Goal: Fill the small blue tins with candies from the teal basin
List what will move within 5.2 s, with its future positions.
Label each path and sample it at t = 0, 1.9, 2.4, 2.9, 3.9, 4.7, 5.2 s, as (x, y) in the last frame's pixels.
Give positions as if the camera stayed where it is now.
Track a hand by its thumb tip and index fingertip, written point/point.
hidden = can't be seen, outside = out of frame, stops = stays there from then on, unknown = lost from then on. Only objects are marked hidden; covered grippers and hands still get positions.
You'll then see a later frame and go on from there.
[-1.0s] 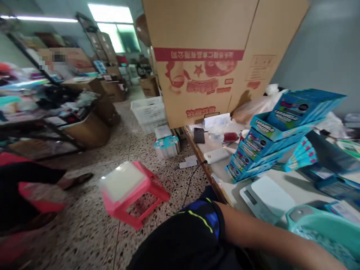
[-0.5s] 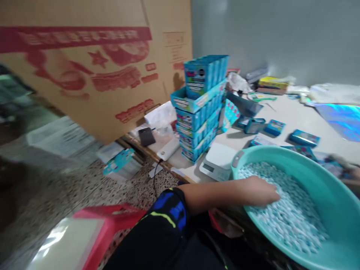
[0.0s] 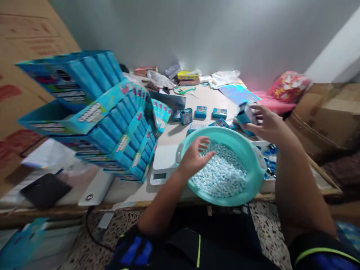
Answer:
small blue candy tin: (246, 121) (201, 138) (202, 141) (207, 147) (209, 147) (207, 148) (208, 150)
handful of blue-white candies: hidden hidden (211, 159) (224, 140) (220, 134) (219, 137) (218, 139)
left hand: (215, 152)/(209, 138) (202, 144)/(196, 130) (205, 146)/(201, 131) (207, 152)/(206, 141) (210, 154)/(209, 142) (209, 152)/(211, 142) (209, 153)/(210, 139)
right hand: (240, 126)/(245, 108) (202, 188)/(197, 164) (209, 169)/(205, 163) (216, 132)/(218, 126) (218, 122)/(220, 122) (219, 122)/(219, 126) (218, 121)/(221, 131)

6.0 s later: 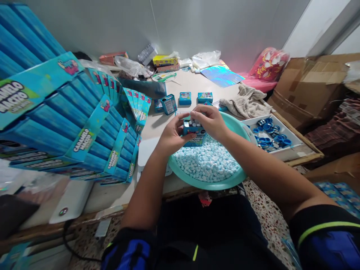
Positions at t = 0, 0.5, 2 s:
small blue candy tin: (193, 133) (187, 126) (190, 129)
right hand: (188, 111)/(192, 121) (191, 116)/(195, 118) (189, 123)/(180, 117)

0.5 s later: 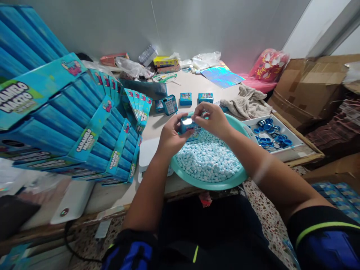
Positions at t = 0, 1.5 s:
right hand: (193, 117)/(197, 119) (192, 124)/(182, 118)

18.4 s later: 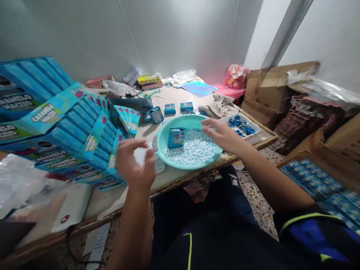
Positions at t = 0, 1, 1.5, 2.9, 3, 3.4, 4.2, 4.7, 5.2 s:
small blue candy tin: (177, 138) (178, 138) (179, 136) (178, 135) (178, 135) (178, 135) (177, 136) (177, 135) (172, 125)
handful of blue-white candies: hidden (190, 153) (186, 120) hidden hidden hidden hidden hidden hidden
left hand: (158, 139)/(152, 132) (182, 138)/(179, 132) (182, 139)/(181, 130) (179, 137)/(178, 129) (179, 137)/(179, 129) (179, 136)/(179, 129) (179, 136)/(176, 132) (178, 136)/(175, 133) (173, 129)/(168, 126)
right hand: (201, 128)/(198, 123) (189, 159)/(185, 154) (181, 107)/(179, 112) (172, 114)/(176, 118) (173, 119)/(177, 121) (178, 126)/(179, 130) (182, 131)/(178, 132) (184, 127)/(179, 127) (177, 120)/(176, 120)

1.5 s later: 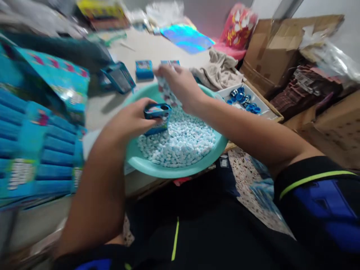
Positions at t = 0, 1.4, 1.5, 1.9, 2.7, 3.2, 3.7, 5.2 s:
small blue candy tin: (157, 119) (155, 117) (155, 117) (155, 117) (153, 119) (154, 117) (141, 101) (83, 146)
left hand: (162, 123)/(159, 109) (158, 121)/(155, 107) (158, 120)/(157, 107) (157, 118)/(156, 106) (156, 119)/(151, 112) (155, 120)/(149, 114) (145, 107)/(133, 102) (83, 135)/(55, 143)
right hand: (155, 64)/(153, 75) (139, 78)/(148, 88) (141, 87)/(149, 94) (154, 102)/(156, 108) (161, 112)/(155, 112) (165, 104)/(157, 104) (150, 91)/(149, 90) (159, 143)/(155, 136)

